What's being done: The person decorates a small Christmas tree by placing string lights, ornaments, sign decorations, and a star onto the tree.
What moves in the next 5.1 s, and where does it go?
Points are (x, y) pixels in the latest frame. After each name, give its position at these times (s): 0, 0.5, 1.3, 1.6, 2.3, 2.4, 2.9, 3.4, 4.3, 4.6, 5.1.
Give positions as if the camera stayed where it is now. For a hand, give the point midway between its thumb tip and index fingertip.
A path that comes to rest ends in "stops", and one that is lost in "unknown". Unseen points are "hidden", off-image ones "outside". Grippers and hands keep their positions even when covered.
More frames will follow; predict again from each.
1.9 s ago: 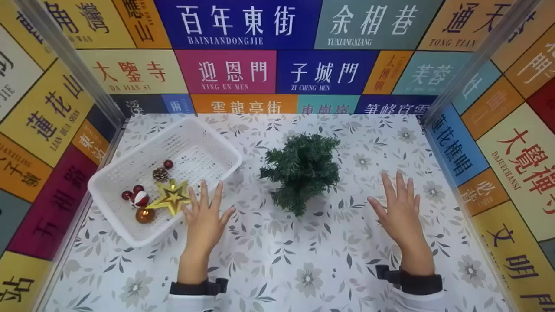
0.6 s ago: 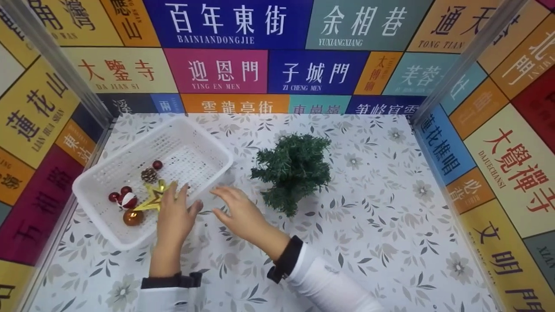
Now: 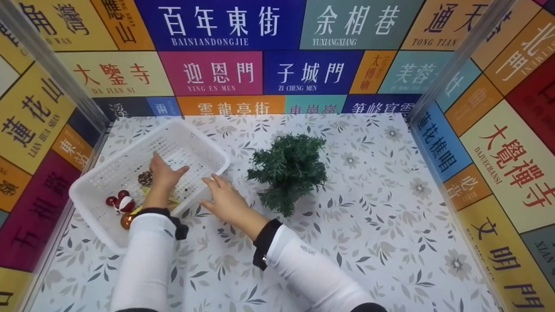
thin wire string lights: (172, 168) (175, 165) (207, 184) (213, 185) (211, 177) (215, 179) (212, 174) (214, 178) stops
left hand: (176, 155) (184, 155) (213, 181) (219, 193) (208, 167) (201, 155) (207, 164) (211, 179) (214, 178) (212, 173) (222, 174)
right hand: (208, 185) (209, 184) (212, 175) (216, 175) (225, 175) (225, 175) (227, 173) (228, 170) (229, 167) (230, 168) (223, 174)

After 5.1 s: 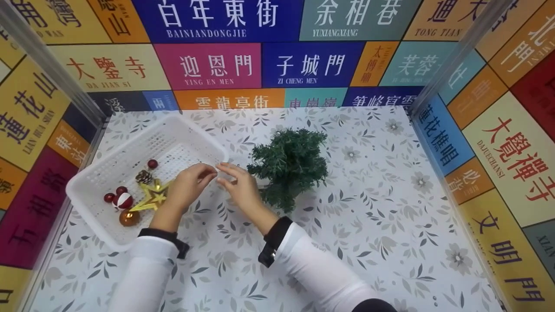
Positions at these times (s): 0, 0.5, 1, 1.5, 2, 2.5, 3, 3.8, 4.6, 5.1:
thin wire string lights: (216, 173) (218, 180) (222, 179) (223, 173) (226, 178) (225, 174) (208, 174) (209, 169) (227, 191) (251, 219)
gold star tree topper: (155, 197) (155, 197) (155, 197) (155, 197) (155, 197) (155, 197) (155, 197) (178, 183) (173, 184) (173, 184)
left hand: (221, 170) (226, 176) (225, 175) (220, 177) (233, 178) (220, 178) (172, 182) (173, 151) (222, 177) (243, 198)
right hand: (222, 169) (223, 173) (229, 173) (232, 167) (232, 167) (239, 163) (243, 158) (237, 164) (241, 192) (268, 230)

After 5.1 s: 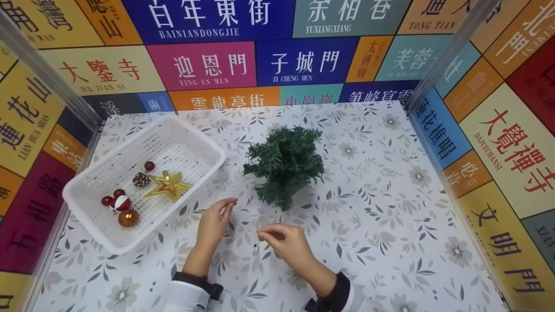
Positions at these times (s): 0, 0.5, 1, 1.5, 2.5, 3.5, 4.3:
thin wire string lights: (248, 218) (269, 223) (277, 222) (290, 229) (302, 233) stops
left hand: (241, 197) (250, 204) (250, 203) (240, 192) (306, 230) (298, 228) (299, 233)
right hand: (265, 229) (298, 232) (309, 226) (313, 223) (309, 223) (312, 223) (326, 222)

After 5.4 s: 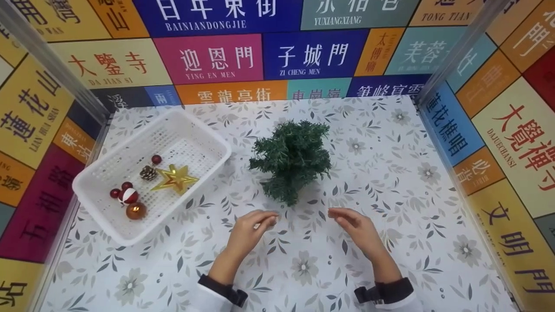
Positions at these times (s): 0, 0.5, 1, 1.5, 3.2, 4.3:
thin wire string lights: (304, 217) (299, 220) (299, 217) (302, 211) (299, 183) (304, 185)
left hand: (282, 214) (290, 219) (273, 208) (260, 198) (265, 142) (267, 149)
right hand: (338, 210) (318, 215) (339, 218) (357, 217) (346, 207) (357, 201)

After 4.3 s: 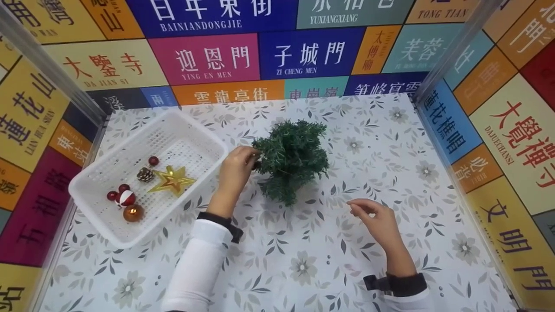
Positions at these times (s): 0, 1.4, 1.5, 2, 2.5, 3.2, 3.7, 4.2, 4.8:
thin wire string lights: (302, 185) (303, 186) (303, 186) (315, 201) (315, 209) (306, 207) (301, 205) (297, 201) (294, 194)
left hand: (264, 149) (259, 154) (262, 163) (329, 221) (316, 227) (297, 220) (276, 212) (262, 199) (256, 191)
right hand: (355, 201) (361, 198) (360, 198) (361, 196) (362, 195) (363, 193) (363, 192) (352, 205) (354, 206)

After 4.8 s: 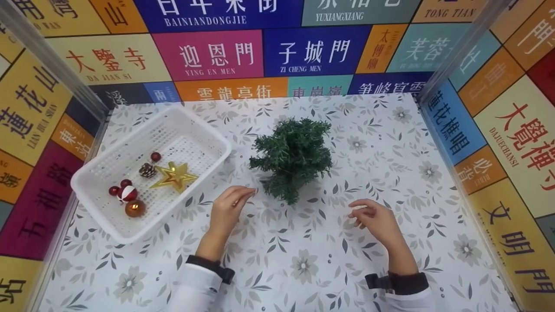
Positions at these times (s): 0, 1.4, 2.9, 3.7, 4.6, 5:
thin wire string lights: (297, 192) (295, 173) (287, 169) (293, 159) stops
left hand: (259, 188) (269, 151) (255, 132) (265, 109) (276, 93) (278, 92)
right hand: (357, 205) (365, 189) (354, 177) (364, 162) (364, 154) (366, 151)

